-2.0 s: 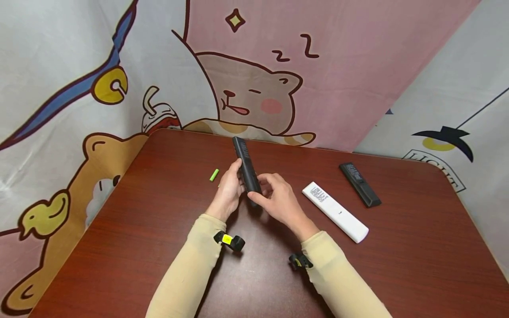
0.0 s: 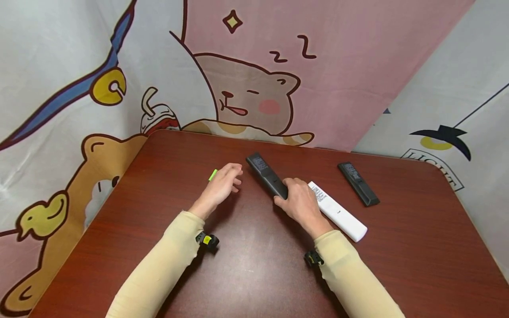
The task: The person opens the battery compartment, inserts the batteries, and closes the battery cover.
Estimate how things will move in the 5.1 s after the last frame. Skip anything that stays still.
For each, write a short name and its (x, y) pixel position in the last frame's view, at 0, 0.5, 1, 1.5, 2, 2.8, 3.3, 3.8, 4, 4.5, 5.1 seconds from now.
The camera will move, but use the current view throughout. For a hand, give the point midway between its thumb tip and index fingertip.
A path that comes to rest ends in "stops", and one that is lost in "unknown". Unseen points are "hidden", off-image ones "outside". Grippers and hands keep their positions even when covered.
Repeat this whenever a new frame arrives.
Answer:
black remote with rounded back: (269, 178) (272, 182) (273, 184) stops
black remote with angular back: (358, 183) (358, 183) (358, 183) (358, 183) (358, 183) (357, 181) (358, 182) (358, 182) (357, 182) (348, 178) (331, 170)
left hand: (246, 167) (239, 166) (234, 166) (229, 167) (231, 170) (249, 175) (261, 178) (270, 177) (272, 177) (270, 176) (269, 173)
right hand: (285, 191) (288, 193) (288, 197) (293, 193) (322, 185) (362, 184) (369, 186) (371, 188) (370, 189) (359, 183) (343, 178)

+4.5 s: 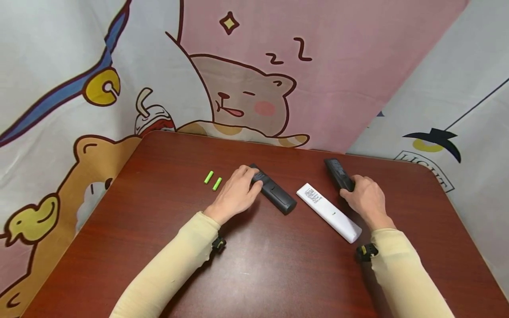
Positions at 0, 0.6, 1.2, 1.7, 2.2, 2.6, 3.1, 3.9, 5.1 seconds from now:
black remote with angular back: (343, 179) (327, 172) (312, 169) (297, 174) (280, 175) (271, 177) (259, 178) (247, 182) (251, 183)
left hand: (266, 178) (265, 175) (265, 172) (268, 173) (270, 174) (267, 172) (258, 169) (250, 168) (257, 169)
right hand: (354, 185) (338, 179) (323, 178) (307, 182) (290, 185) (281, 186) (268, 189) (255, 190) (260, 187)

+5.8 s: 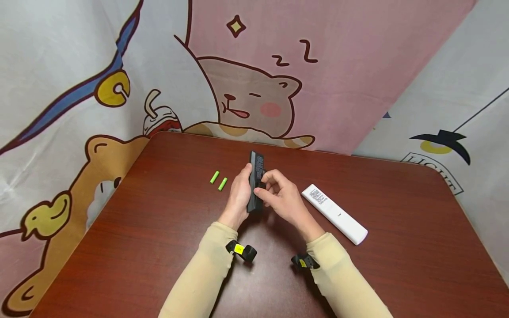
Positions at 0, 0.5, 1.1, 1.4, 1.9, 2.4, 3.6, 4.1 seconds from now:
black remote with angular back: (255, 181) (254, 180) (247, 178) (240, 176) (230, 174) (218, 170) (201, 170) (196, 172)
black battery cover: (261, 186) (261, 184) (264, 184) (268, 189) (266, 198) (264, 203) (262, 205) hidden
left hand: (261, 167) (260, 167) (252, 164) (245, 162) (234, 159) (222, 156) (204, 156) (200, 158)
right hand: (264, 188) (267, 187) (272, 188) (273, 192) (267, 198) (265, 203) (265, 206) (253, 200)

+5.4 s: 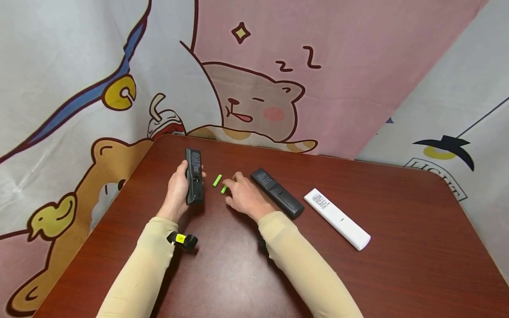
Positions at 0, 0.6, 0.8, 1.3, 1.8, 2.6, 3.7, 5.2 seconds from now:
green battery: (224, 188) (224, 190) (224, 191) (227, 192) (228, 191) (220, 189) (206, 193) (207, 188)
left hand: (198, 163) (199, 163) (199, 163) (200, 163) (201, 163) (202, 164) (204, 165) (208, 163)
right hand: (230, 191) (228, 193) (230, 194) (233, 194) (231, 193) (222, 192) (209, 196) (212, 198)

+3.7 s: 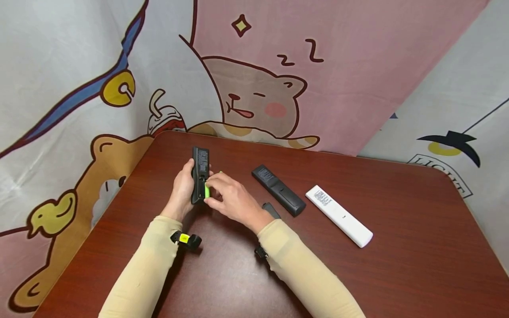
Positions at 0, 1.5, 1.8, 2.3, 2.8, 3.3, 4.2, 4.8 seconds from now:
right hand: (210, 193) (213, 195) (213, 197) (211, 197) (212, 196) (213, 197) (226, 190) (227, 184)

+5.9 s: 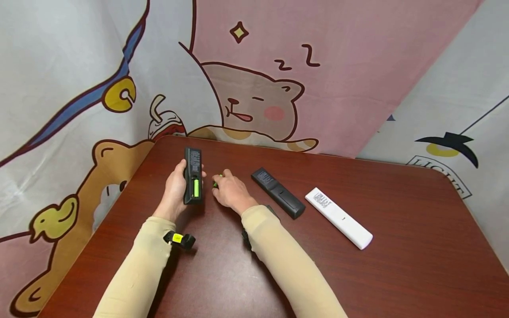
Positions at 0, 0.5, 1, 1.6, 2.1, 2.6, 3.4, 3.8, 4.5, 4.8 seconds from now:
black remote with angular back: (193, 176) (195, 176) (196, 176) (197, 177) (197, 178) (198, 179) (201, 179) stops
green battery: (215, 184) (219, 184) (223, 184) (228, 182) (233, 181) (236, 180) (230, 179) (226, 181) (217, 185) (213, 186)
left hand: (198, 161) (199, 161) (201, 162) (202, 163) (202, 164) (203, 165) stops
right hand: (218, 183) (223, 187) (231, 186) (232, 182) (237, 182) (239, 181) (234, 178) (230, 178) (222, 180) (218, 181)

